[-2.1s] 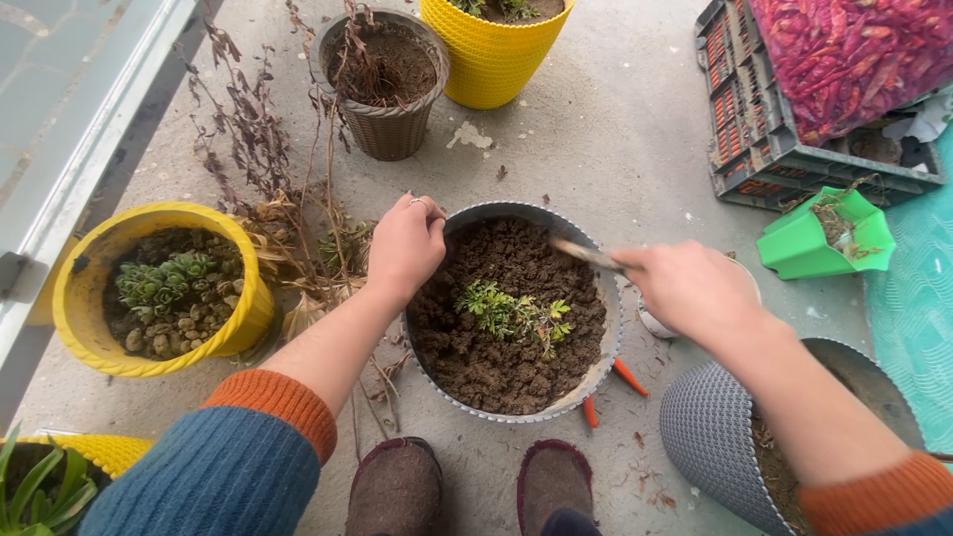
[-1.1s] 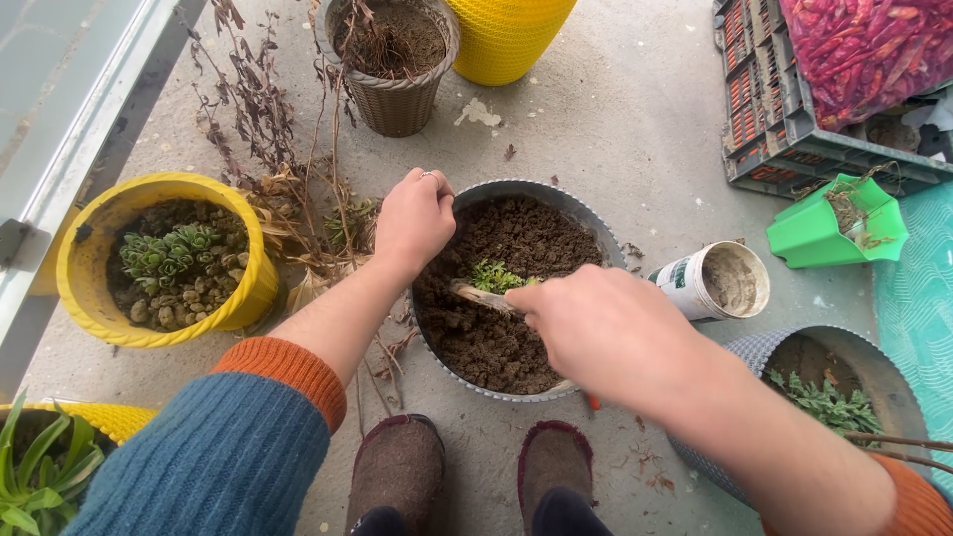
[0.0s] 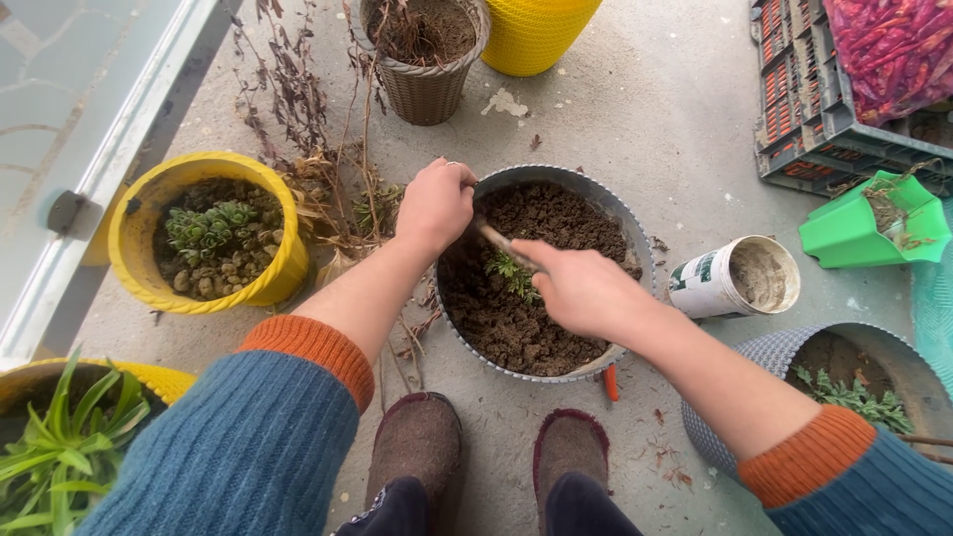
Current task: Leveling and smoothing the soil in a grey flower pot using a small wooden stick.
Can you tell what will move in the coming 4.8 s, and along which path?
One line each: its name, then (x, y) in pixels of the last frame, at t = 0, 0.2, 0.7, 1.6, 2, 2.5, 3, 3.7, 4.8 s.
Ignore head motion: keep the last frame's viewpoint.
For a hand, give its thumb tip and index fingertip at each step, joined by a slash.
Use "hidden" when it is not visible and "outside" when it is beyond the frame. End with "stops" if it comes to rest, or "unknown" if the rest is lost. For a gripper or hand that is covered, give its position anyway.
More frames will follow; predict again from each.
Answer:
small wooden stick: (503, 244) (488, 285) (544, 322) (580, 336) (546, 338) (541, 305) (522, 314) (496, 240) (484, 280)
left hand: (468, 192)/(473, 189) (458, 199)/(467, 190) (459, 198)/(466, 189) (459, 200)/(468, 188) (459, 199)/(466, 189) (459, 201)/(464, 191) (459, 201)/(465, 190) (468, 162)/(469, 166) (443, 231)/(434, 240)
right hand: (543, 276)/(521, 245) (532, 318)/(509, 291) (623, 334)/(576, 314) (650, 335)/(598, 327) (624, 336)/(572, 332) (646, 320)/(573, 302) (604, 332)/(551, 310) (558, 244)/(528, 239) (546, 299)/(503, 285)

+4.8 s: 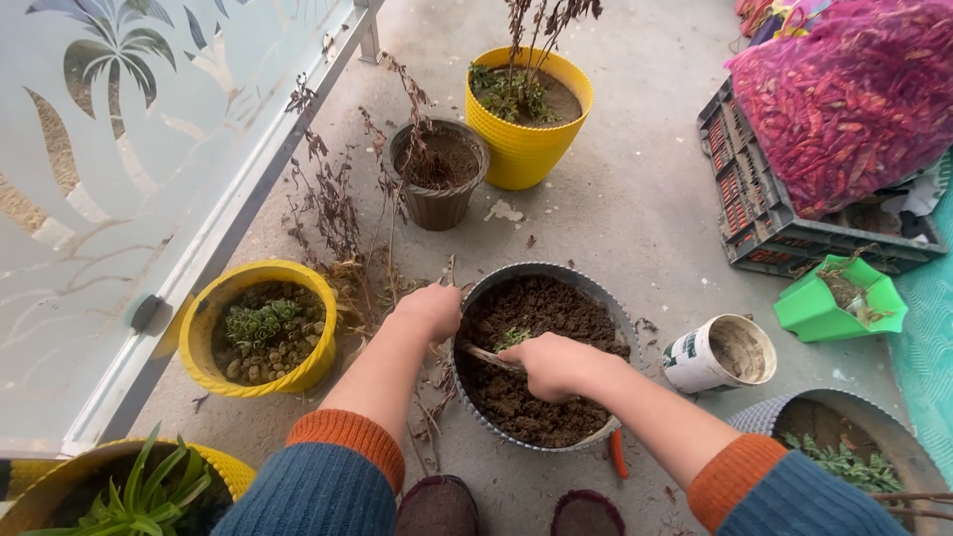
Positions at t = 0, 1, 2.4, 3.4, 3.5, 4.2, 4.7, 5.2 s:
small wooden stick: (493, 359) (558, 391) (509, 356) (643, 360) (631, 377) (604, 315) (567, 316) (547, 316)
left hand: (455, 318)/(447, 327) (463, 305)/(464, 287) (461, 306)/(467, 289) (446, 306)/(470, 281) (458, 304)/(464, 289) stops
right hand: (545, 373)/(509, 363) (622, 397)/(578, 387) (574, 377)/(520, 356) (702, 364)/(658, 365) (676, 366)/(657, 379) (647, 320)/(630, 325) (624, 330)/(590, 311) (608, 339)/(565, 315)

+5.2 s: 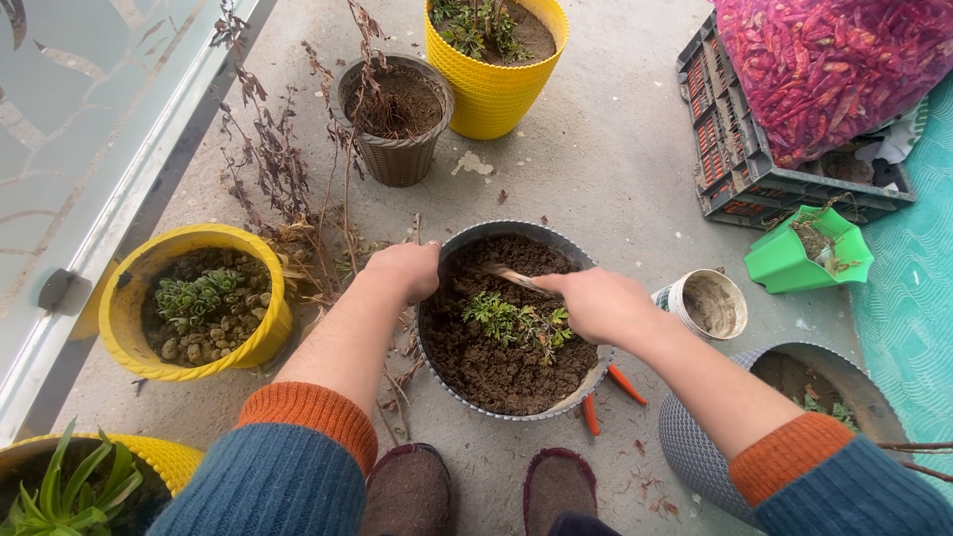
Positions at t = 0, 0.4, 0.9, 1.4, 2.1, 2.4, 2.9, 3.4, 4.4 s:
small wooden stick: (520, 278) (554, 262) (556, 291) (566, 271) (554, 272) (542, 267) (569, 259) (539, 260) (463, 279)
right hand: (584, 302)/(539, 277) (614, 279)/(575, 261) (605, 293)/(570, 281) (620, 279)/(583, 264) (621, 284)/(575, 269) (597, 272)/(557, 259) (641, 284)/(593, 263) (585, 279)/(553, 262) (507, 315)/(472, 286)

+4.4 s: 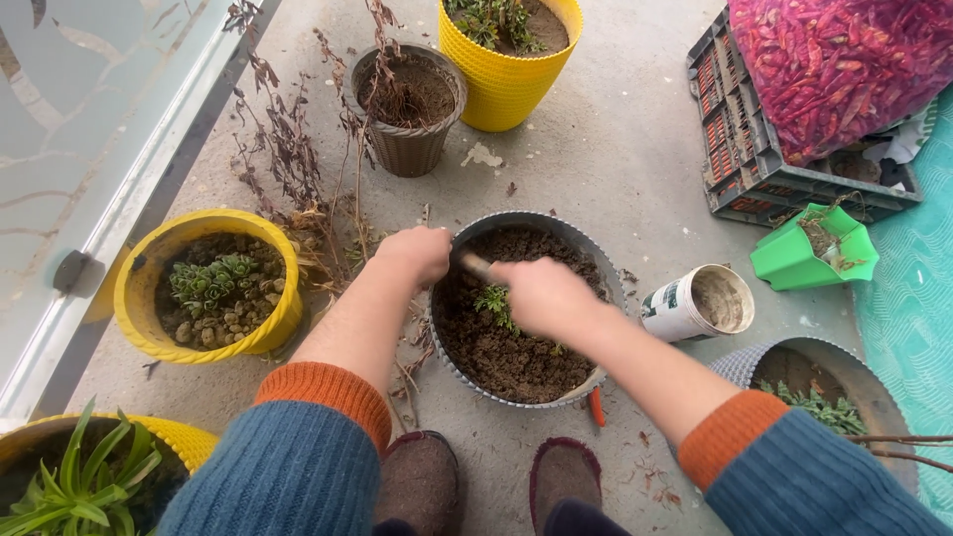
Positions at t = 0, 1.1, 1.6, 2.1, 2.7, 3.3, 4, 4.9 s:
small wooden stick: (479, 268) (585, 369) (560, 356) (524, 345) (578, 380) (549, 372) (507, 335) (565, 235)
right hand: (523, 304)/(487, 275) (649, 348)/(600, 360) (645, 340)/(587, 349) (601, 341)/(545, 339) (648, 365)/(594, 371) (625, 362)/(570, 370) (577, 349)/(529, 327) (642, 267)/(589, 235)

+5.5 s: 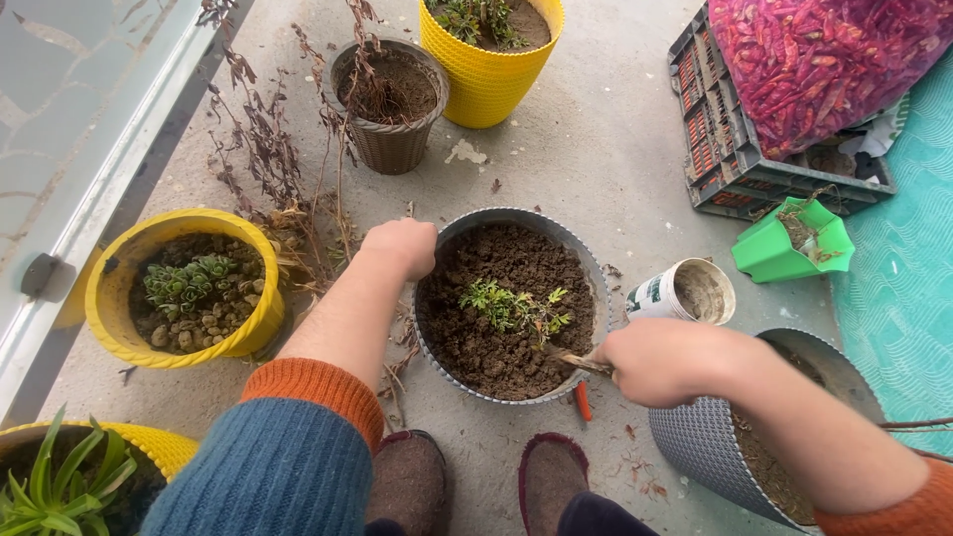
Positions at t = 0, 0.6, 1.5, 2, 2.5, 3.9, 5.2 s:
small wooden stick: (588, 363) (557, 376) (566, 377) (607, 395) (650, 387) (633, 387) (638, 358)
right hand: (622, 368)/(626, 378) (623, 419)/(577, 385) (622, 427)/(595, 389) (687, 446)/(631, 402) (718, 429)/(679, 397) (702, 454)/(663, 398) (689, 403)/(671, 355)

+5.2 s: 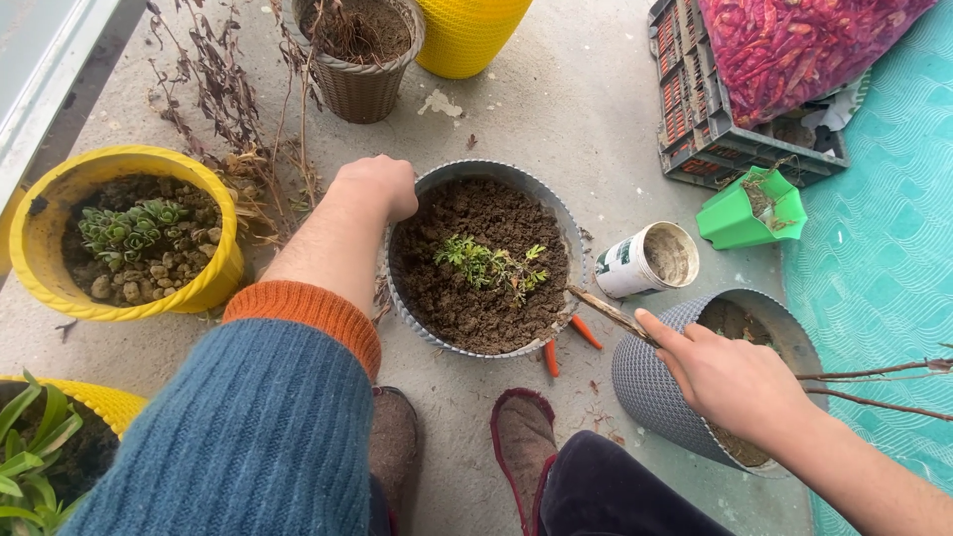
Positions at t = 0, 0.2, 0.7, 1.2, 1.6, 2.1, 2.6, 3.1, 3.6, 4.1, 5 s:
small wooden stick: (614, 316) (599, 303) (527, 301) (584, 348) (598, 320) (598, 285) (600, 265) (504, 198) (520, 204) (471, 236) (554, 215)
left hand: (389, 195)/(399, 196) (404, 192)/(397, 200) (407, 192)/(405, 203) (393, 200)/(402, 200) (387, 196)/(401, 193) (388, 197)/(399, 195) (391, 201)/(400, 204) (409, 189)/(408, 198) (410, 199)/(408, 198) stops
right hand: (659, 358)/(644, 312) (648, 311)/(622, 293) (554, 295)/(555, 298) (689, 403)/(610, 353) (710, 373)/(635, 330) (697, 295)/(626, 279) (700, 287)/(625, 266) (566, 227)/(530, 203) (577, 229)/(550, 205) (534, 264)/(501, 243) (620, 237)/(578, 221)

